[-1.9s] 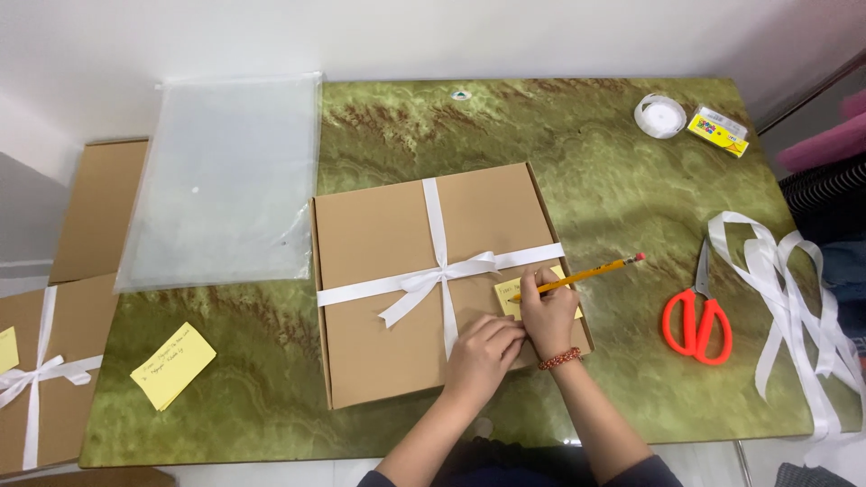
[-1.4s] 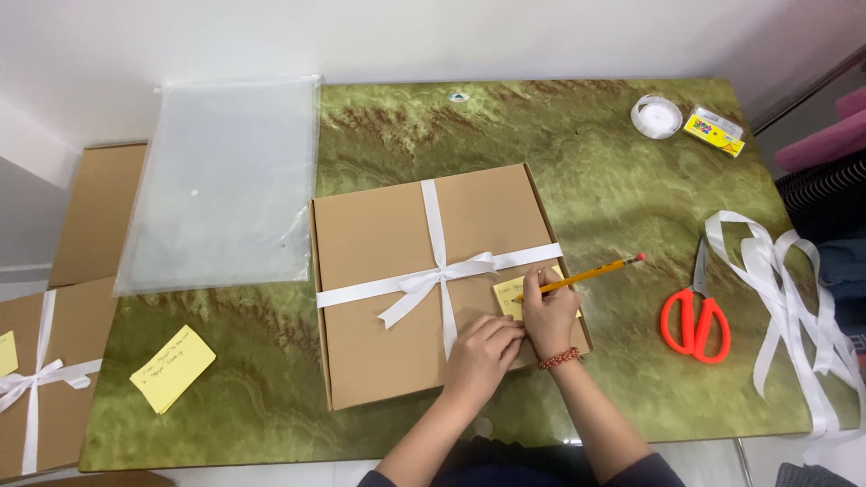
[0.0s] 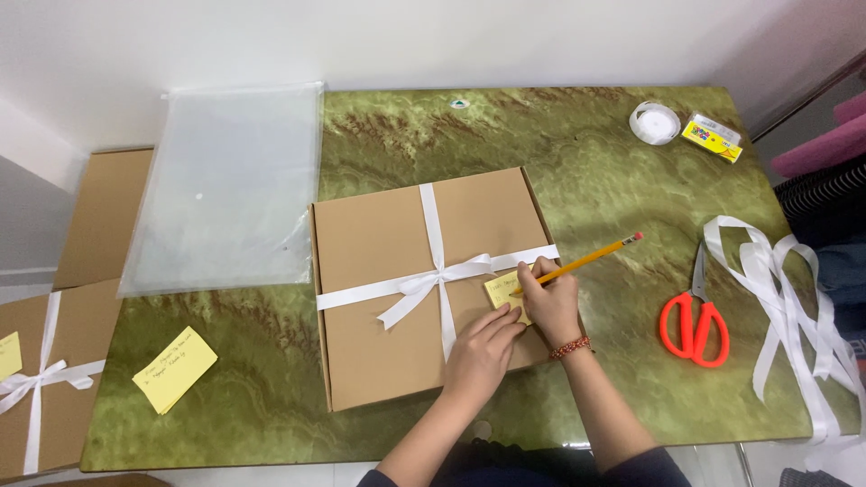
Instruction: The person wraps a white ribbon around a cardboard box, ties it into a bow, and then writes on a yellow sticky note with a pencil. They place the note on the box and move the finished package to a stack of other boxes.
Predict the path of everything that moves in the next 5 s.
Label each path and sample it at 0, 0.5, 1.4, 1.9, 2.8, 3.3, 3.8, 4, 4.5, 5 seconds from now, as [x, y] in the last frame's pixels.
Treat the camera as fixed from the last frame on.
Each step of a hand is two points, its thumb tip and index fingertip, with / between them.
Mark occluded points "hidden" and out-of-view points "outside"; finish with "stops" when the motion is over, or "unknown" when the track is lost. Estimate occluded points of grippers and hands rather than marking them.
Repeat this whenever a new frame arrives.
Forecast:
yellow pencil: [579, 262] [587, 278] [577, 264] [578, 268] [590, 263] [590, 260] [587, 260] [597, 261] stops
right hand: [522, 264]/[541, 291] [514, 262]/[523, 271] [529, 266]/[543, 293] [529, 263]/[539, 292] [538, 260]/[540, 286] [539, 263]/[539, 287] [541, 264]/[540, 286] [549, 260]/[547, 283] [547, 260]/[548, 289] [552, 258]/[555, 288]

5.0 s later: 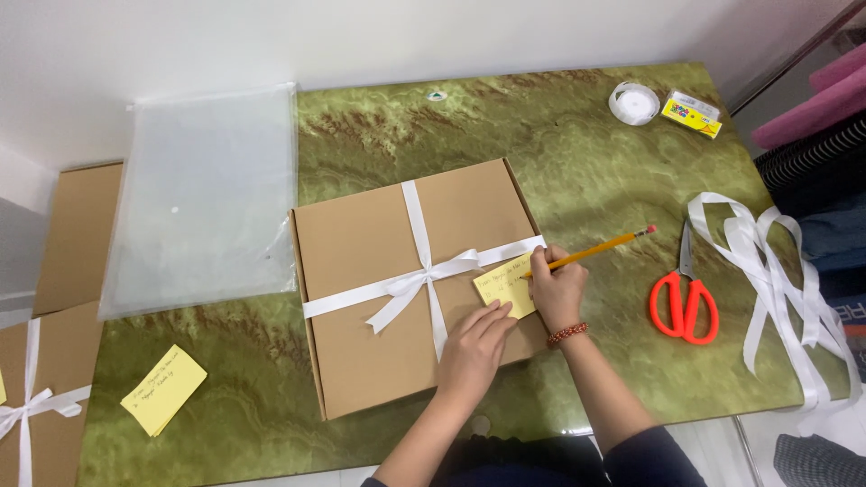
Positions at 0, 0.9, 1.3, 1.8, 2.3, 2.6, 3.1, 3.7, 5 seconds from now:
yellow pencil: [589, 253] [589, 250] [602, 248] [611, 251] [584, 249] [656, 270] [735, 249] [739, 242] [755, 268]
yellow sticky note pad: [507, 288] [508, 288] [511, 289] [514, 294] [510, 291] [545, 281] [664, 270] [686, 270] [654, 286]
yellow sticky note with handwriting: [507, 287] [508, 286] [511, 288] [514, 294] [510, 291] [545, 279] [664, 269] [686, 268] [654, 284]
left hand: [503, 329]/[513, 321] [503, 329]/[513, 320] [504, 322]/[501, 302] [515, 329]/[486, 285] [517, 324]/[470, 273] [564, 306]/[503, 278] [686, 303]/[622, 265] [711, 302]/[649, 266] [655, 312]/[628, 267]
right hand: [539, 249]/[544, 279] [538, 246]/[542, 278] [548, 244]/[552, 273] [555, 240]/[547, 269] [571, 250]/[556, 237] [636, 279]/[639, 270] [717, 271]/[714, 267] [716, 253]/[708, 241] [677, 283]/[680, 291]

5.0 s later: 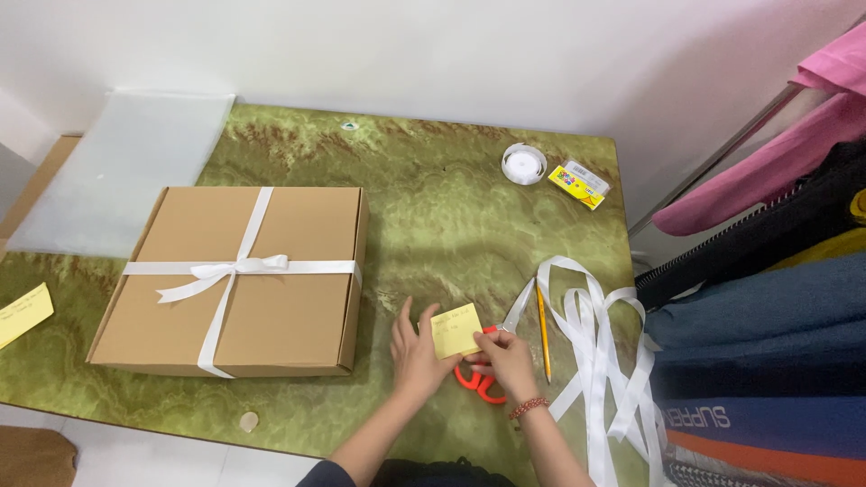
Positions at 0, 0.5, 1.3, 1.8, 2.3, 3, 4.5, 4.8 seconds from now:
yellow sticky note pad: [456, 331] [440, 330] [439, 318] [446, 313] [446, 310] [455, 307] [485, 305] [523, 276]
yellow sticky note with handwriting: [456, 330] [439, 327] [436, 312] [443, 308] [444, 306] [451, 304] [484, 330] [459, 318]
left hand: [457, 359]/[435, 308] [449, 344]/[449, 338] [434, 336]/[435, 322] [441, 331]/[444, 322] [444, 328]/[447, 320] [452, 329]/[455, 322] [466, 348]/[474, 345] [451, 336]/[455, 328]
right hand: [475, 334]/[478, 342] [471, 332]/[460, 341] [451, 328]/[455, 329] [464, 319]/[465, 327] [468, 318]/[467, 322] [479, 317]/[477, 319] [515, 316]/[510, 327] [520, 314]/[529, 315]

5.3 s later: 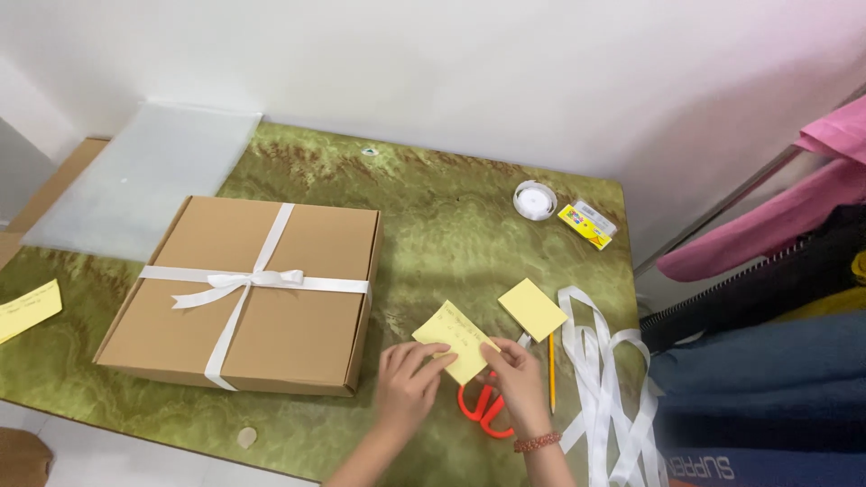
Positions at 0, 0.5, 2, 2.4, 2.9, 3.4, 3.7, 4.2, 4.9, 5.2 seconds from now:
yellow sticky note with handwriting: [456, 342] [340, 357] [190, 242] [174, 241] [184, 245] [164, 239] [156, 229] [165, 238] [155, 232] [153, 236]
left hand: [432, 367]/[453, 357] [329, 342]/[333, 342] [167, 273]/[161, 243] [191, 273]/[189, 242] [196, 272]/[196, 244] [200, 272]/[194, 245] [199, 281]/[198, 244] [203, 274]/[193, 243] [192, 279]/[188, 240] [200, 272]/[182, 237]
right hand: [482, 346]/[478, 342] [384, 352]/[378, 344] [251, 235]/[250, 238] [251, 243]/[257, 239] [256, 247]/[265, 243] [226, 239]/[235, 213] [149, 253]/[186, 238] [220, 252]/[248, 230] [167, 262]/[196, 240] [204, 254]/[236, 232]

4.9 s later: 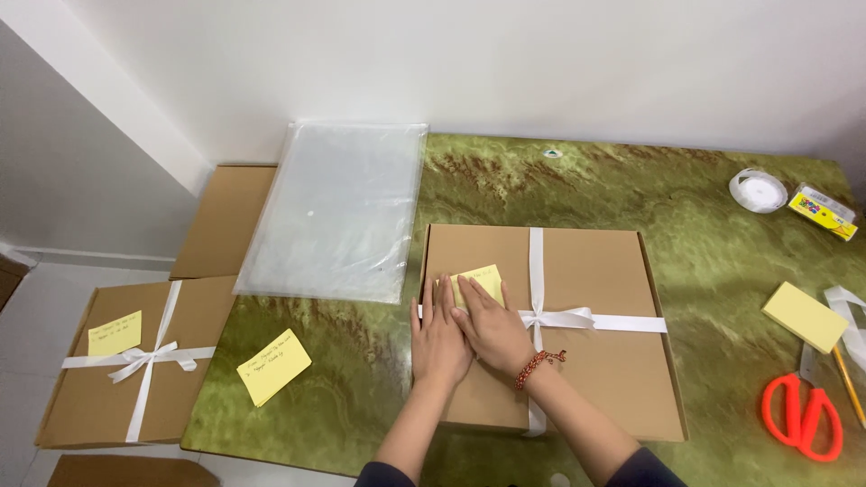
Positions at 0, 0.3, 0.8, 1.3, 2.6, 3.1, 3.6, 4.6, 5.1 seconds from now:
cardboard box with white ribbon bow: [540, 326] [540, 326] [540, 326] [540, 326] [533, 367] outside outside outside outside
yellow sticky note with handwriting: [475, 288] [468, 291] [470, 289] outside stops
left hand: [465, 324]/[448, 281] [477, 317]/[445, 280] [474, 318]/[443, 286] [471, 316]/[440, 289] [418, 332]/[411, 358] [403, 456]/[399, 471] outside outside outside
right hand: [451, 311]/[459, 281] [476, 297]/[491, 267] [471, 309]/[470, 284] [519, 282]/[531, 263] [655, 356]/[648, 361] [668, 450]/[649, 455] outside [70, 460]/[103, 468] [76, 347]/[149, 351]

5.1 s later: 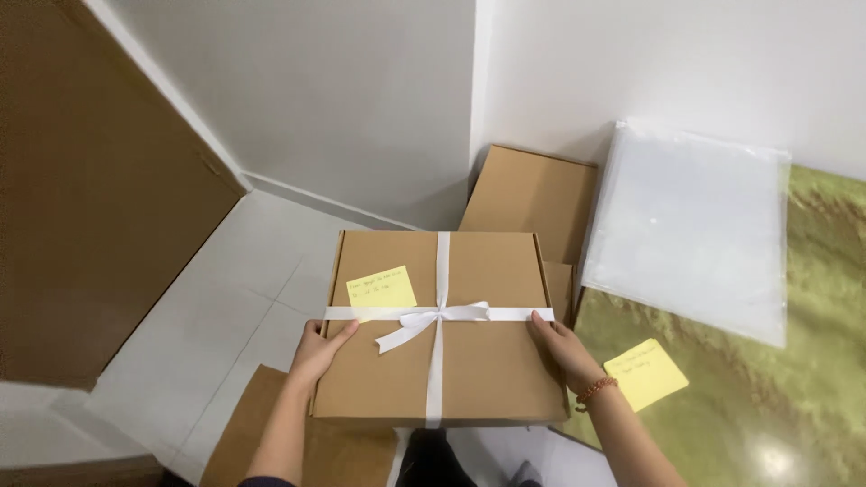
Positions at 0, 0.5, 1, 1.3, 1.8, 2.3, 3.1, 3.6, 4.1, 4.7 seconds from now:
cardboard box with white ribbon bow: [441, 322] [457, 294] [460, 305] [466, 303] [470, 297] [464, 288] [463, 288] [467, 292] stops
left hand: [370, 322]/[337, 329] [390, 279]/[367, 282] [343, 308]/[359, 329] [357, 330]/[381, 366] [362, 313]/[367, 325] [374, 281]/[368, 293] [441, 276]/[439, 254] [454, 273]/[452, 250] [419, 269]/[421, 249] [415, 310]/[416, 278]
right hand: [520, 307]/[534, 323] [522, 298]/[554, 311] [539, 320]/[568, 323] [543, 316]/[567, 322] [543, 320]/[570, 329] [535, 326]/[569, 333] [502, 308]/[522, 283] [504, 300]/[521, 284] [504, 302]/[522, 283] [508, 324]/[549, 315]

